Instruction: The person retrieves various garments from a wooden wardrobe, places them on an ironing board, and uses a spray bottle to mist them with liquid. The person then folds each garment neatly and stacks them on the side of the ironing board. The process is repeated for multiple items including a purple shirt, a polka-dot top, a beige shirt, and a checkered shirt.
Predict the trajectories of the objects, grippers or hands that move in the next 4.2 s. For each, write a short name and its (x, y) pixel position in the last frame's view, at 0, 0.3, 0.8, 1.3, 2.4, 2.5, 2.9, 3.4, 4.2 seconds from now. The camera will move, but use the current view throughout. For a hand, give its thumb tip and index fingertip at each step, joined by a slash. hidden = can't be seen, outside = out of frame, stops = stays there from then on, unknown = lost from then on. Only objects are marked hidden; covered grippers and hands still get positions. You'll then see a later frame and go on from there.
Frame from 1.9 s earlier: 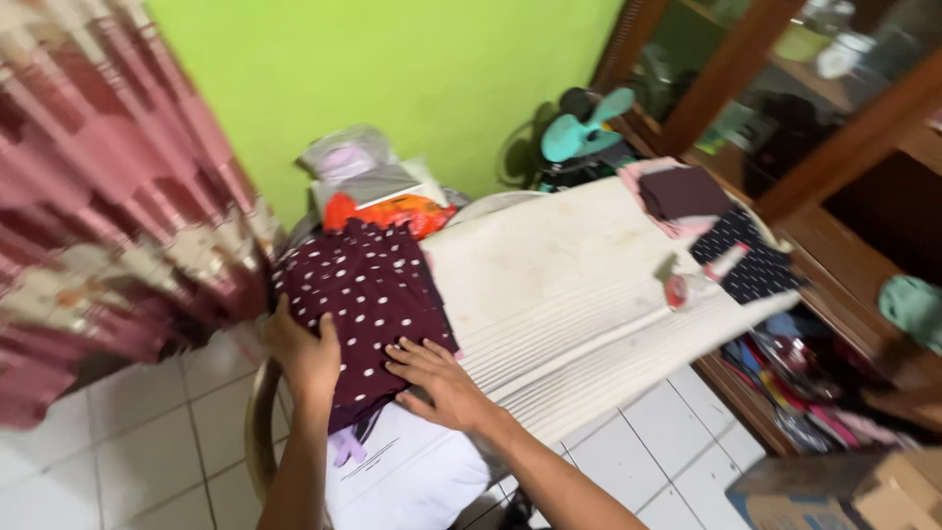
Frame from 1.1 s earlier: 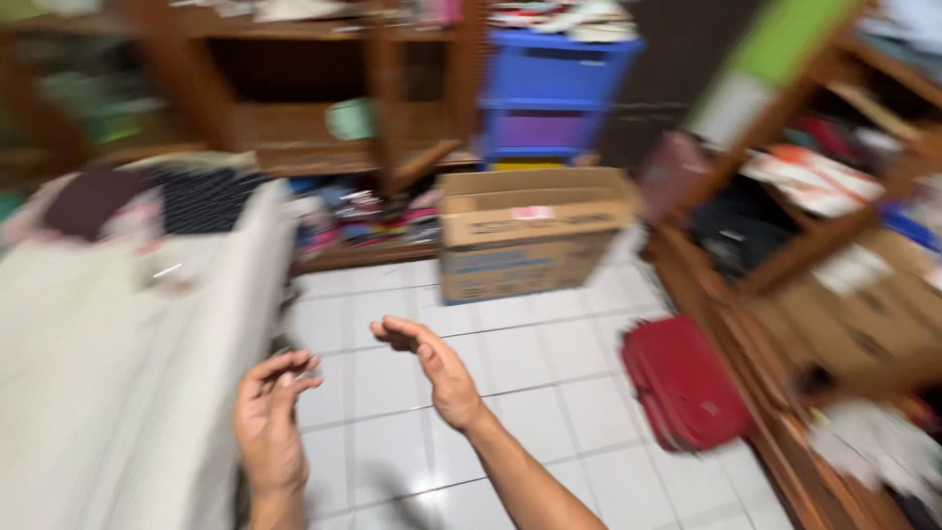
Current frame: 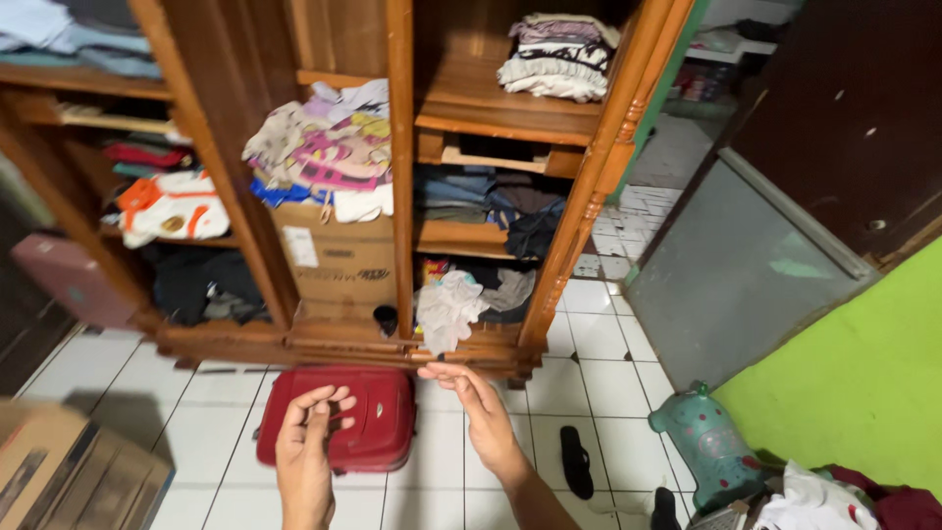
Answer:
beige collared shirt: (571, 19) (571, 19) (571, 19) (573, 17) (542, 81) (536, 96) (501, 156) (435, 211) outside
left hand: (321, 403)/(333, 390) (369, 284)/(381, 276) (437, 175)/(443, 168) (462, 116)/(463, 110) (490, 118)/(497, 121) (480, 139)/(482, 138) (449, 185)/(453, 180) (391, 252)/(400, 241) outside
right hand: (461, 375)/(430, 366) (475, 281)/(458, 273) (524, 144)/(522, 136) (588, 29)/(592, 7) (533, 122)/(523, 118) (532, 136)/(523, 135) (554, 173)/(582, 159) (486, 219)/(477, 220) (168, 475)/(131, 478)

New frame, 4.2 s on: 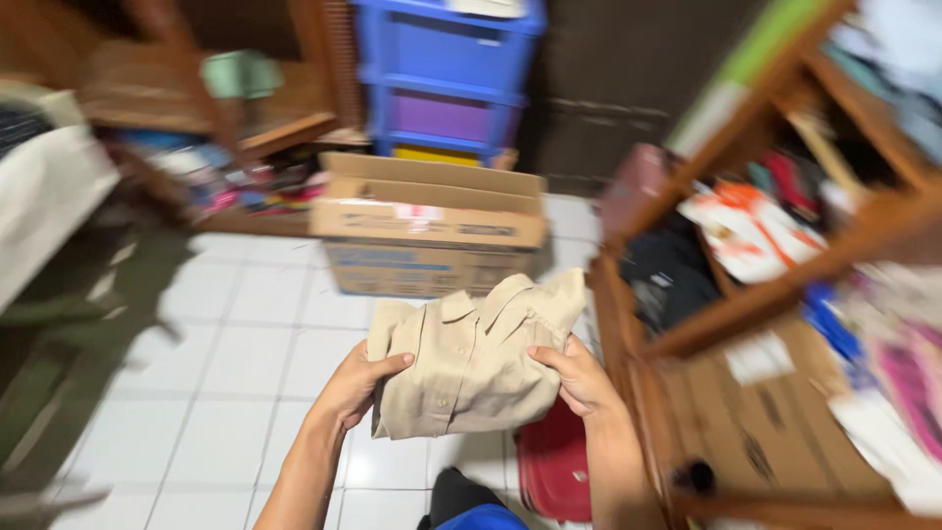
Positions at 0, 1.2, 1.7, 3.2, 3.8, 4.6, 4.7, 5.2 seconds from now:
beige collared shirt: (471, 361) outside outside outside outside outside outside outside
left hand: (410, 358)/(418, 338) outside outside outside outside outside outside outside
right hand: (533, 350)/(527, 320) outside outside outside outside outside outside outside

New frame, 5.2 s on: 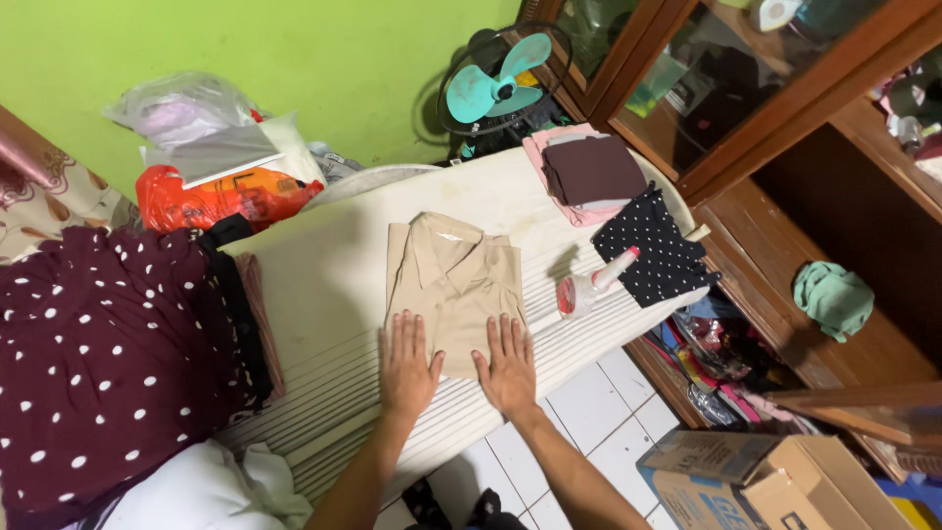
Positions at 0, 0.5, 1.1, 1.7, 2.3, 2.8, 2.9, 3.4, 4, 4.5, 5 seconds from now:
beige collared shirt: (455, 291) (455, 291) (455, 291) (455, 291) (455, 291) (455, 291) (455, 291) (447, 306) (399, 255) (446, 309) (442, 310)
clear spray bottle with pink nozzle: (589, 287) (589, 287) (566, 365) (604, 382) (598, 347) (602, 309) (598, 305) (589, 303) stops
left hand: (443, 353)/(417, 317) (387, 356)/(352, 334) (382, 359)/(354, 333) (372, 356)/(345, 331) (363, 343)/(340, 325) (401, 348)/(371, 334) (401, 349)/(375, 343) (411, 353)/(386, 340) (426, 339)/(416, 295) (488, 381)/(488, 350) (427, 372)/(400, 337)
right hand: (475, 353)/(494, 318) (581, 301)/(630, 285) (537, 325)/(537, 330) (568, 347)/(568, 347) (575, 320)/(574, 311) (580, 304)/(638, 279) (577, 317)/(637, 298) (370, 278)/(420, 246) (412, 226)/(410, 198) (503, 281)/(522, 263) (464, 271)/(474, 245)

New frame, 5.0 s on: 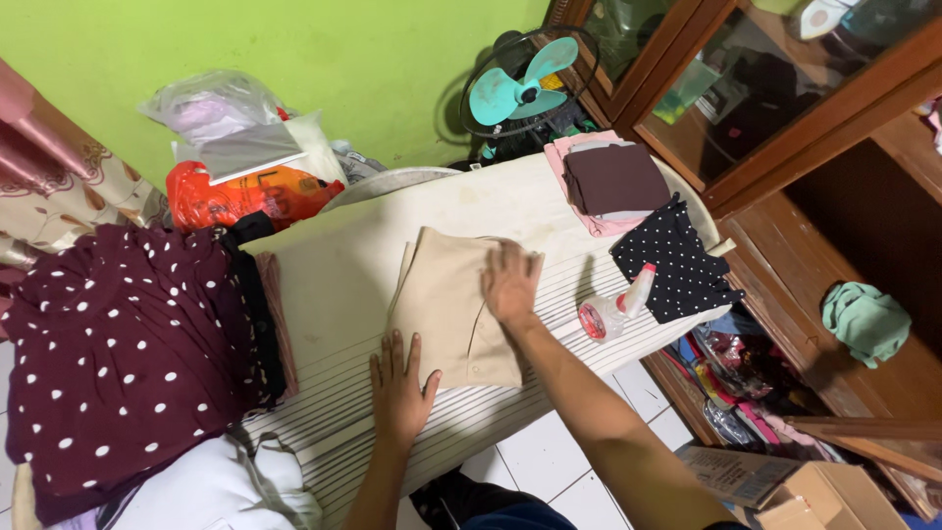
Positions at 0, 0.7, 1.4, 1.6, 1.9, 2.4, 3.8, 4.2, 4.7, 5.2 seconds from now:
beige collared shirt: (459, 309) (459, 309) (459, 309) (459, 309) (459, 309) (459, 309) (461, 313) (462, 308) (449, 281) (491, 287)
clear spray bottle with pink nozzle: (614, 309) (614, 309) (561, 359) (567, 370) (588, 383) (612, 359) (607, 317) stops
left hand: (439, 372)/(415, 334) (428, 372)/(411, 336) (418, 374)/(404, 344) (405, 370)/(388, 343) (391, 371)/(376, 343) (393, 371)/(377, 344) (486, 376)/(483, 336) (492, 370)/(500, 356) (418, 313)/(415, 301) (483, 266)/(481, 242)
right hand: (484, 273)/(495, 248) (542, 335)/(555, 332) (541, 330)/(539, 324) (545, 349)/(537, 345) (562, 368)/(555, 363) (595, 321)/(591, 320) (508, 320)/(528, 316) (506, 304)/(515, 305) (511, 303)/(511, 305) (523, 250)/(491, 247)

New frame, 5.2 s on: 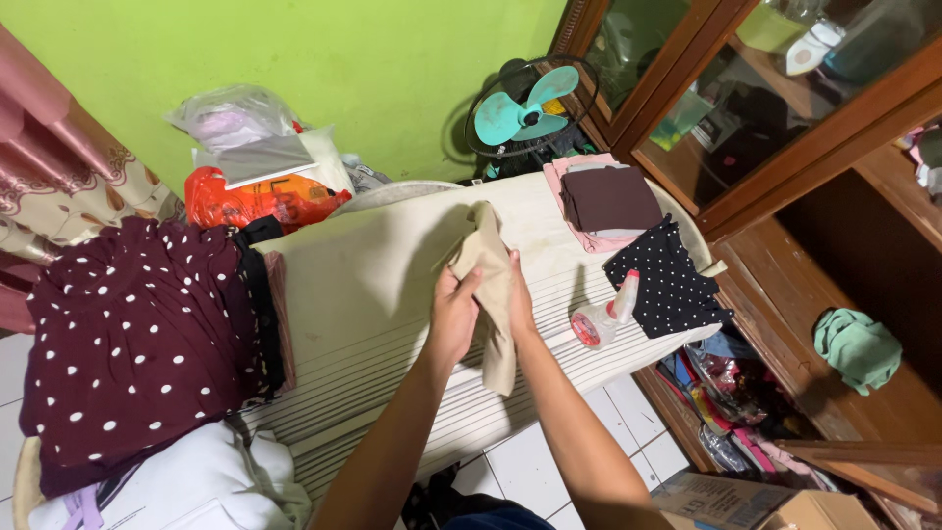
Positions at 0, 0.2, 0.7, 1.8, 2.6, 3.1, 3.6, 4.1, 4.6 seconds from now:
beige collared shirt: (486, 291) (441, 286) (435, 323) (330, 302) (204, 319) (200, 312) (200, 312) hidden hidden
left hand: (477, 268)/(476, 246) (416, 321)/(407, 294) (379, 348)/(341, 327) (267, 320)/(256, 280) (159, 332)/(103, 293) (164, 319)/(126, 280) (299, 484)/(369, 443) outside unknown
right hand: (517, 255)/(486, 253) (447, 290)/(443, 257) (489, 327)/(510, 328) (392, 295)/(381, 263) (183, 322)/(196, 270) (173, 330)/(204, 265) outside outside unknown

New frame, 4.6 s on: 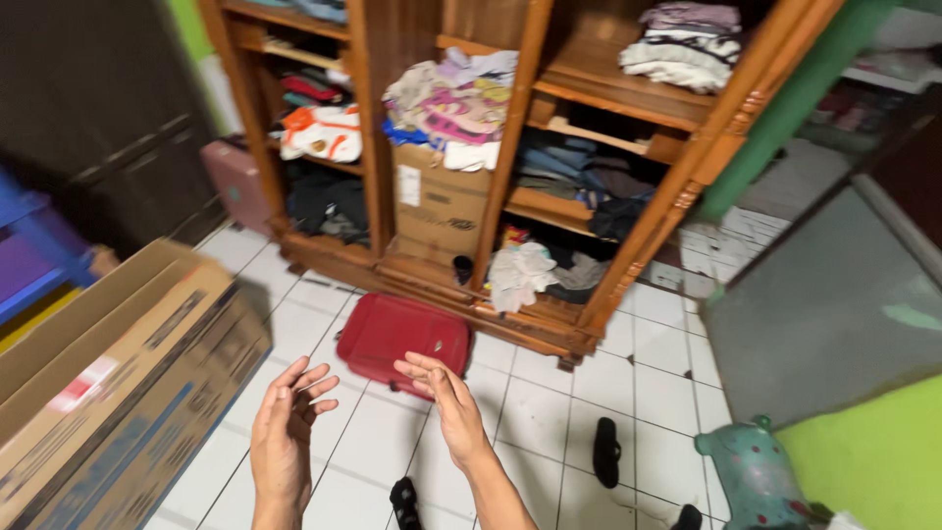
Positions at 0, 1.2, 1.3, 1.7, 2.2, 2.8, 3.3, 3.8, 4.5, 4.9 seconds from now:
red-and-white checkered shirt: (692, 15) (692, 15) (692, 15) (711, 28) outside (660, 24) (581, 109) (429, 169) outside outside
left hand: (282, 383)/(307, 358) (545, 87)/(555, 88) (560, 81)/(570, 82) (590, 63)/(599, 63) (624, 33)/(636, 47) (631, 60)/(632, 54) (554, 106)/(557, 103) (398, 200)/(390, 191) outside outside
right hand: (438, 365)/(407, 354) (660, 70)/(661, 69) (680, 49)/(689, 40) (702, 39)/(708, 29) outside (657, 61)/(671, 45) (620, 139)/(606, 150) (464, 170)/(453, 163) (7, 522)/outside outside

